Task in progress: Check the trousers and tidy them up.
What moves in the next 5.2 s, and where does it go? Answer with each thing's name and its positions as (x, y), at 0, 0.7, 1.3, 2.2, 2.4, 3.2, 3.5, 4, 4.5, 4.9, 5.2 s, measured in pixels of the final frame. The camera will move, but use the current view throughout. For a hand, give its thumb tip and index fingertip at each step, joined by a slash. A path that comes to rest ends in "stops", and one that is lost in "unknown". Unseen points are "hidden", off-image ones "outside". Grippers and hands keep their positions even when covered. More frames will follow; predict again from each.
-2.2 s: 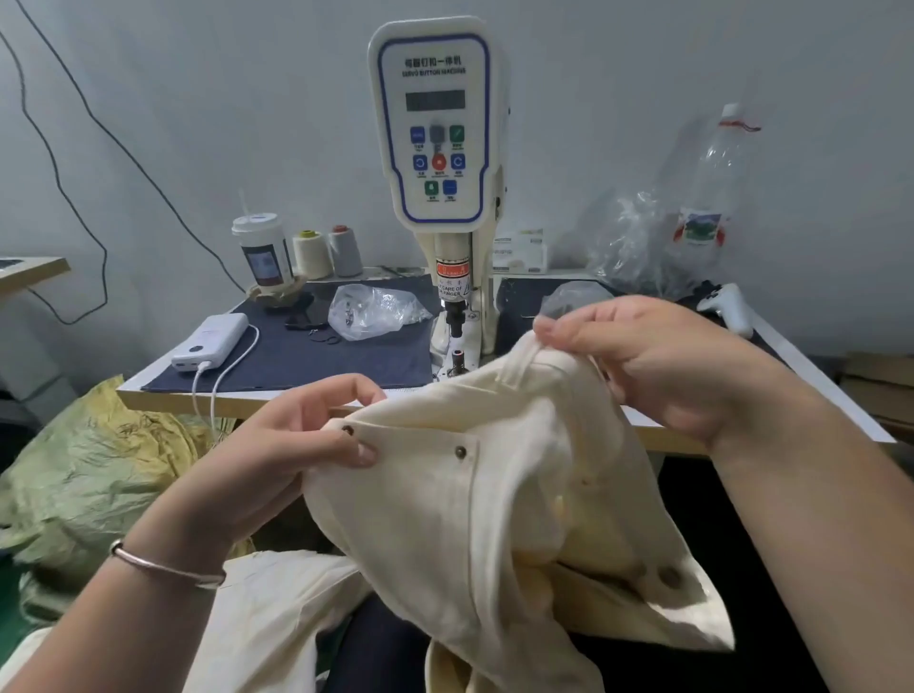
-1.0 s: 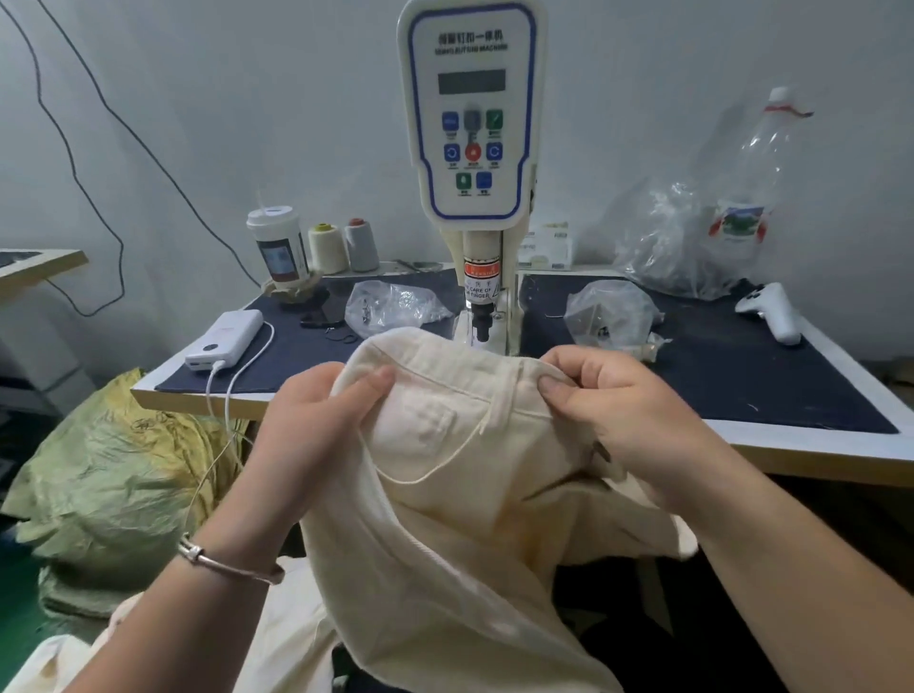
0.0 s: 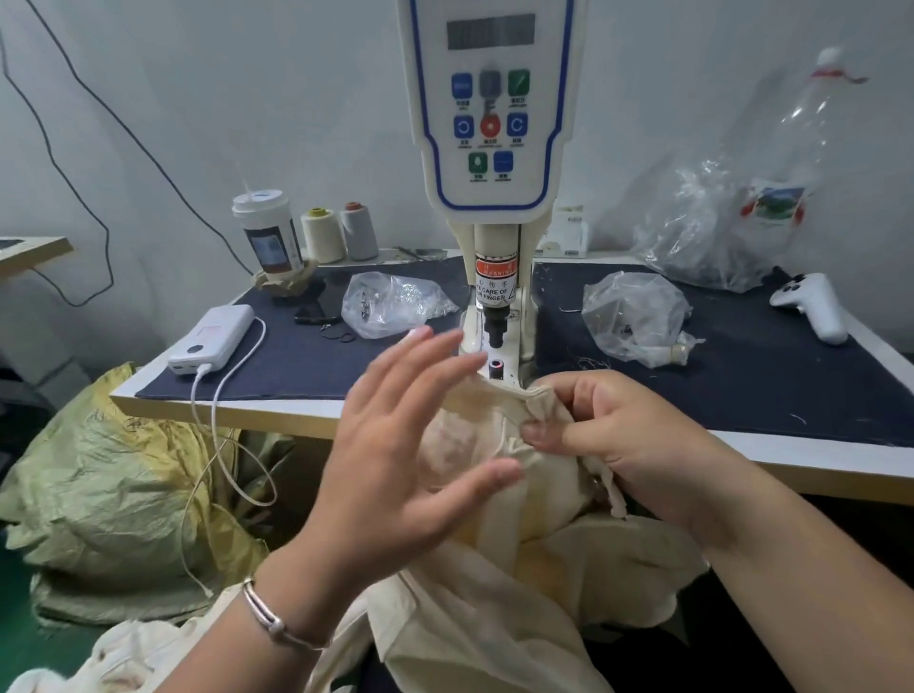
cream trousers: (507, 550) (470, 479) (415, 464) (410, 478) (409, 477) (411, 481) (413, 480) (414, 483) (414, 484) (417, 483) (389, 485)
left hand: (519, 457)/(490, 357) (439, 391)/(420, 427) (391, 359)/(386, 378) (391, 360)/(387, 375) (390, 360)/(386, 376) (391, 361)/(385, 377) (391, 360)/(386, 376) (391, 361)/(383, 377) (391, 362)/(386, 375) (391, 361)/(383, 378) (386, 362)/(376, 380)
right hand: (513, 434)/(502, 430) (547, 384)/(549, 382) (613, 339)/(617, 348) (632, 325)/(630, 326) (632, 319)/(629, 318) (559, 349)/(554, 346) (513, 350)/(512, 344) (501, 358)/(499, 344) (515, 345)/(508, 336) (600, 342)/(589, 334) (386, 350)/(387, 355)

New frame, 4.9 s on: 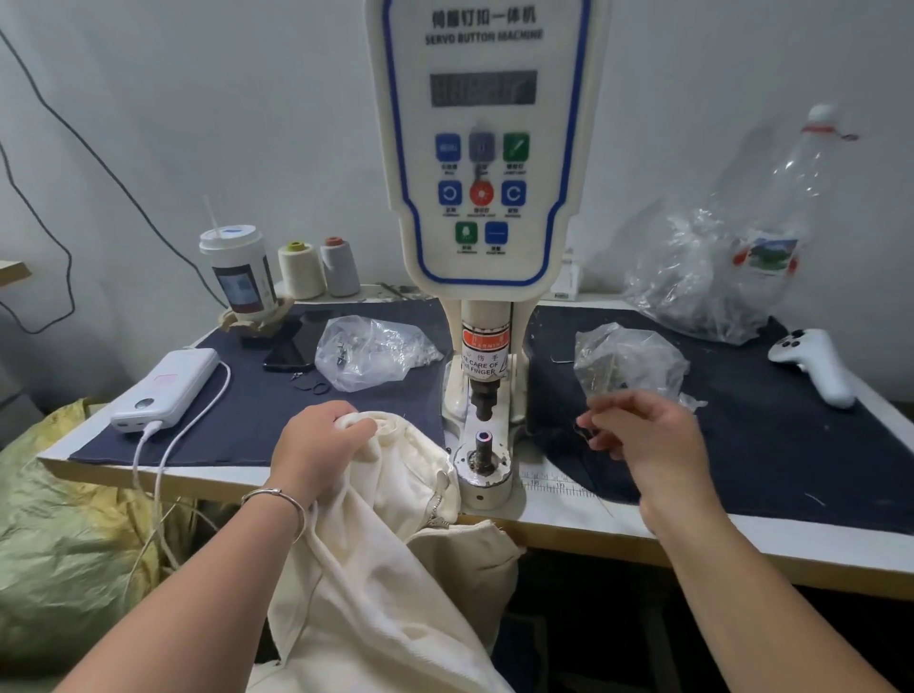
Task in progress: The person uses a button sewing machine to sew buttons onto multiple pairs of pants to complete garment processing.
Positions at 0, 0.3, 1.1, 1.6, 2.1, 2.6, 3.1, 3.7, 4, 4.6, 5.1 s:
cream trousers: (393, 569) (360, 574) (362, 538) (348, 538) (353, 542) (358, 566) (381, 556) (374, 555) (374, 559) (385, 563) (388, 570)
right hand: (600, 413)/(588, 405) (358, 427)/(359, 433) (347, 354)/(339, 362) (351, 357)/(343, 362) (354, 328)/(347, 337) (356, 453)/(360, 449) (626, 446)/(629, 436) (632, 454)/(622, 435) (628, 453)/(628, 449) (496, 431)/(500, 433) (482, 434)/(487, 430)

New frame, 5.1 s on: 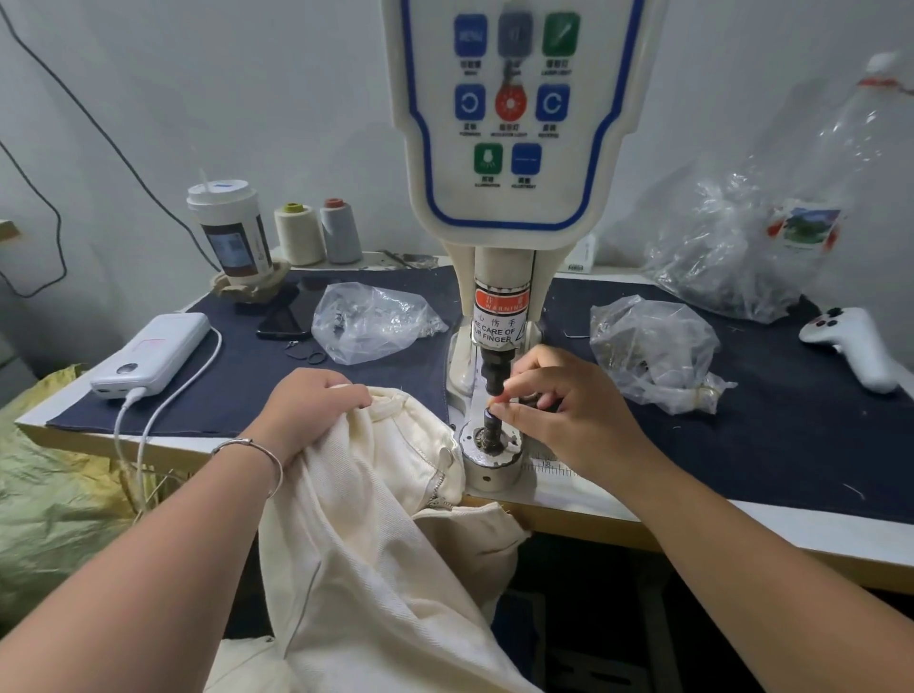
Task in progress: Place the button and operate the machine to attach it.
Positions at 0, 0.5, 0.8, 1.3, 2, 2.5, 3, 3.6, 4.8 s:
cream trousers: (386, 550) (383, 553) (378, 605) outside outside outside outside outside (473, 553)
left hand: (368, 394)/(355, 413) (369, 395)/(355, 409) (355, 420)/(336, 464) (473, 506)/(465, 553) (528, 609)/(526, 551) (531, 533)/(541, 506) (532, 503)/(572, 515) (464, 604)/(460, 575) (425, 453)/(431, 442)
right hand: (491, 409)/(497, 405) (519, 416)/(519, 420) (538, 494)/(532, 501) (508, 530)/(517, 545) (544, 484)/(556, 524) (543, 547)/(580, 571) (521, 563)/(554, 559) (562, 526)/(591, 556) (513, 403)/(543, 431)

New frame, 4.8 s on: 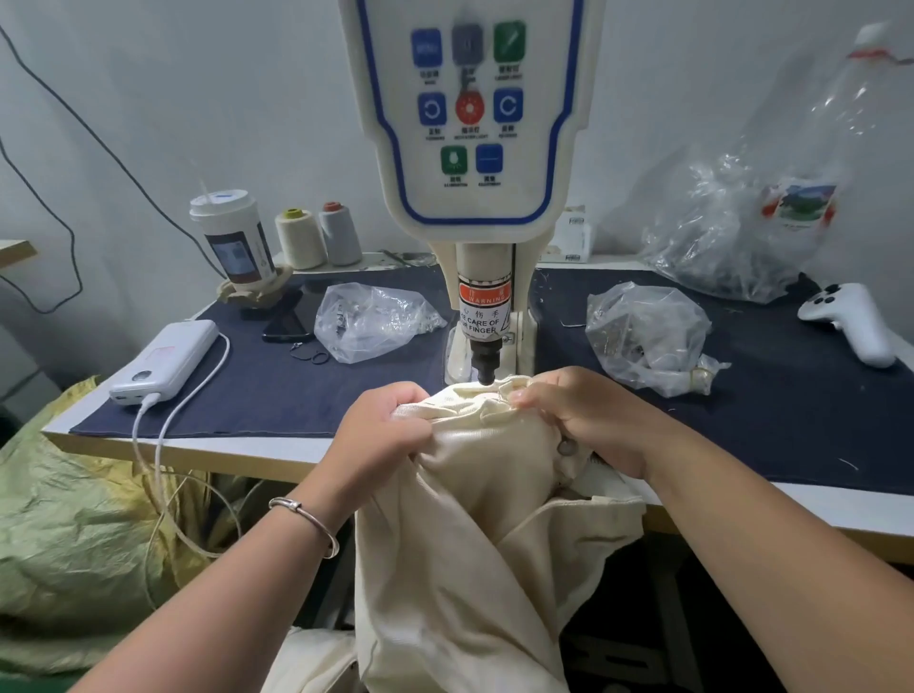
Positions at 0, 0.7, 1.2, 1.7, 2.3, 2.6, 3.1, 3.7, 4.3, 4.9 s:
cream trousers: (471, 536) (470, 531) (471, 530) (471, 531) (472, 535) (471, 540) (465, 535) (465, 540) (474, 541) (489, 659)
small metal rivet button: hidden hidden hidden hidden hidden hidden hidden (486, 399) (478, 395) (546, 528)
left hand: (423, 443)/(428, 433) (417, 435)/(429, 425) (455, 402)/(417, 438) (450, 415)/(431, 437) (438, 427)/(435, 419) (437, 424)/(432, 422) (433, 424)/(434, 420) (431, 421)/(432, 423) (428, 414)/(428, 410) (429, 553)/(434, 490)
right hand: (506, 392)/(535, 417) (501, 387)/(506, 411) (493, 393)/(514, 420) (495, 404)/(513, 416) (503, 405)/(511, 420) (512, 408)/(514, 424) (514, 405)/(509, 418) (514, 401)/(512, 412) (508, 390)/(526, 413) (602, 524)/(597, 516)

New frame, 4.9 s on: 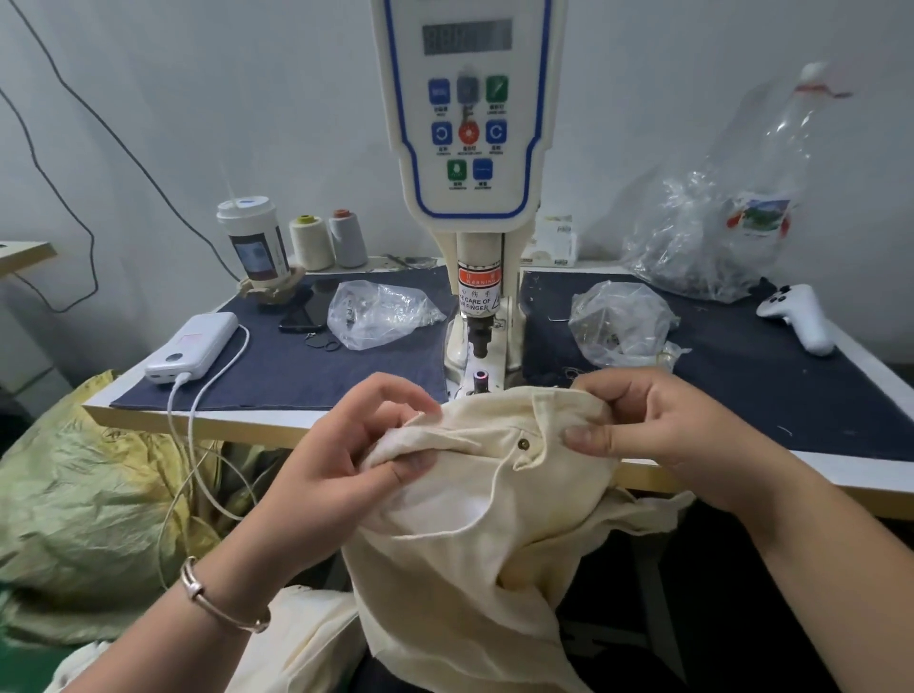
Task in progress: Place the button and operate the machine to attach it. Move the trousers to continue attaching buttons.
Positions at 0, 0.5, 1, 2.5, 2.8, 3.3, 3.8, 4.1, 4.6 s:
cream trousers: (478, 536) (551, 574) (518, 543) (396, 456) (397, 454) (398, 460) (401, 459) (399, 459) (386, 448)
small metal rivet button: (523, 444) (611, 452) (612, 397) hidden hidden hidden hidden hidden hidden
left hand: (435, 456)/(439, 416) (504, 553)/(523, 476) (431, 541)/(480, 503) (354, 368)/(346, 368) stops
right hand: (564, 441)/(563, 443) (627, 466)/(586, 436) (603, 385)/(583, 393) (613, 338)/(612, 344) (623, 330)/(622, 341) (481, 363)/(486, 368) (481, 365)/(485, 366) (489, 357)/(482, 355) (468, 375)/(458, 370)

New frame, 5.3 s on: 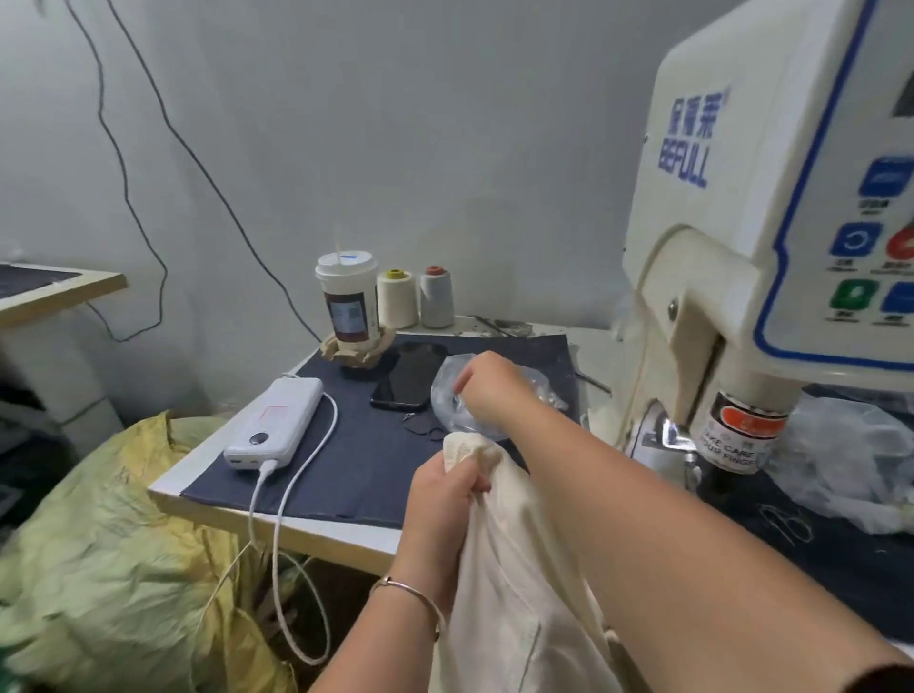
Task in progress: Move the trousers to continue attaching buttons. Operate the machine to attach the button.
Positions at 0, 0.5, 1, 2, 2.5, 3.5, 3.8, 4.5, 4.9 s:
cream trousers: (514, 586) (518, 570) (512, 583) (521, 614) (548, 635) (552, 655) outside outside outside
small metal rivet button: hidden hidden hidden hidden hidden hidden (668, 656) outside outside
left hand: (479, 477)/(469, 481) (483, 473)/(464, 481) (484, 477)/(473, 488) (488, 476)/(488, 477) (483, 481)/(481, 485) (485, 483)/(478, 485) (559, 692)/(586, 641) outside (721, 655)/(677, 622)
right hand: (471, 387)/(461, 387) (470, 400)/(468, 399) (472, 409)/(466, 396) (497, 408)/(499, 412) (756, 552)/(767, 566) (718, 535)/(720, 539) (832, 692)/(832, 635) outside outside/(873, 679)

